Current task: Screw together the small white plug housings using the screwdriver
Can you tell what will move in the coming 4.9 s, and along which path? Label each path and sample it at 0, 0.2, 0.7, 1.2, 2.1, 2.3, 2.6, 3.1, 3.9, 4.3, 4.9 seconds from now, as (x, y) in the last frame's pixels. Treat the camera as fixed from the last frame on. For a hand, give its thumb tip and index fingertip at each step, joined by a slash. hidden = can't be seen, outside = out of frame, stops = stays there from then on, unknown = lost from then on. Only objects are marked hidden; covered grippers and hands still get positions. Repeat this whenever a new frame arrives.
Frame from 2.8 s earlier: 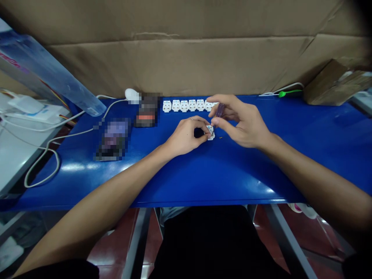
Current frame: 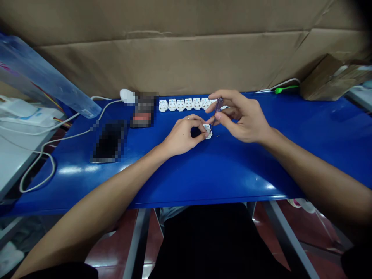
right hand: (215, 119)/(207, 98) (212, 121)/(207, 101) (212, 117)/(207, 100) (214, 116)/(206, 97) (210, 118)/(210, 99) (209, 118)/(213, 99) (207, 120)/(210, 97) (210, 115)/(212, 99) (210, 113)/(217, 105) (215, 115)/(203, 102) (217, 112)/(204, 97)

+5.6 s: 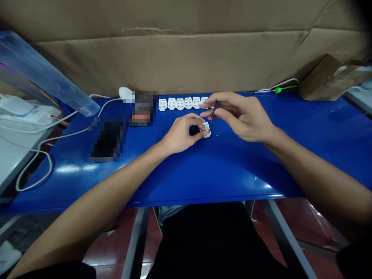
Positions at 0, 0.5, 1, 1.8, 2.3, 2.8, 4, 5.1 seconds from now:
right hand: (215, 116)/(203, 104) (213, 113)/(209, 101) (211, 115)/(217, 105) (216, 117)/(206, 105) (217, 116)/(207, 107) (216, 115)/(207, 108) (215, 116)/(202, 103) (213, 114)/(204, 97)

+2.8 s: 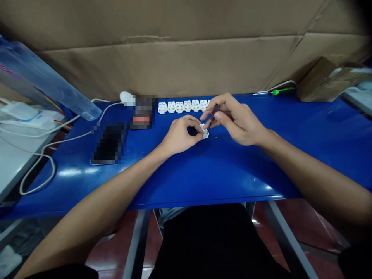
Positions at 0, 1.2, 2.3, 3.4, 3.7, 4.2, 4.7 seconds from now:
small purple-handled screwdriver: (213, 118) (212, 115) (213, 113) (212, 114) (213, 113) (219, 112) (218, 116)
right hand: (214, 118)/(206, 111) (213, 119)/(200, 106) (211, 117)/(203, 101) (213, 116)/(205, 107) (212, 116)/(206, 104) (216, 117)/(212, 99) (215, 123)/(207, 108)

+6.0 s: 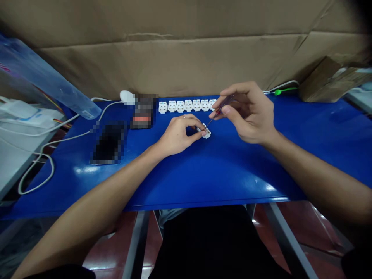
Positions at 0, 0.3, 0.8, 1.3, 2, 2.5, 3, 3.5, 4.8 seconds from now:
small purple-handled screwdriver: (221, 107) (219, 111) (219, 110) (217, 112) stops
left hand: (206, 132)/(207, 132) (204, 131)/(207, 133) (205, 138)/(206, 131) (204, 138)/(206, 135) (205, 139)/(208, 138) (207, 141)/(207, 133) stops
right hand: (224, 113)/(222, 94) (219, 120)/(214, 102) (217, 117)/(213, 99) (215, 120)/(210, 102) (211, 120)/(209, 101) (215, 117)/(207, 98) (213, 118)/(207, 99) (210, 121)/(208, 103) (213, 117)/(211, 101)

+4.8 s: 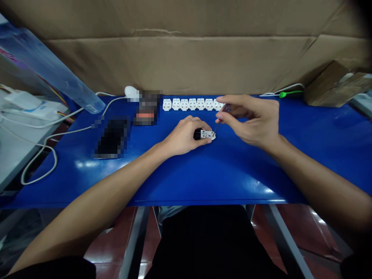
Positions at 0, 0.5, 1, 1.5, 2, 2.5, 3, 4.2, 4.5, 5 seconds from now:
right hand: (218, 116)/(217, 100) (219, 116)/(219, 106) (223, 115)/(211, 103) (214, 119)/(220, 109) (218, 118)/(218, 108) (221, 118)/(212, 105) (214, 120)/(215, 107) (218, 122)/(206, 104) (215, 123)/(214, 111) (217, 122)/(209, 108)

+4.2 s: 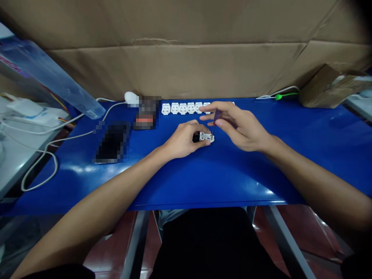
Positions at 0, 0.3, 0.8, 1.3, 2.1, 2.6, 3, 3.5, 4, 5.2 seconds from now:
small purple-handled screwdriver: (216, 119) (220, 119) (218, 120) (221, 117) (221, 121) (219, 122) (223, 123) (220, 121) (221, 116) hidden
left hand: (210, 143)/(212, 136) (210, 144)/(211, 136) (210, 144)/(211, 137) (210, 144)/(210, 137) (207, 144)/(211, 135) (208, 145)/(213, 137) (209, 145)/(214, 138) (205, 141)/(212, 134) (202, 139)/(211, 132) (198, 131)/(207, 120)
right hand: (216, 125)/(204, 109) (213, 127)/(212, 115) (215, 126)/(206, 112) (212, 123)/(219, 114) (217, 123)/(214, 118) (220, 124)/(208, 111) (217, 127)/(217, 122) (217, 127)/(209, 113) (219, 123)/(215, 117) (214, 131)/(207, 126)

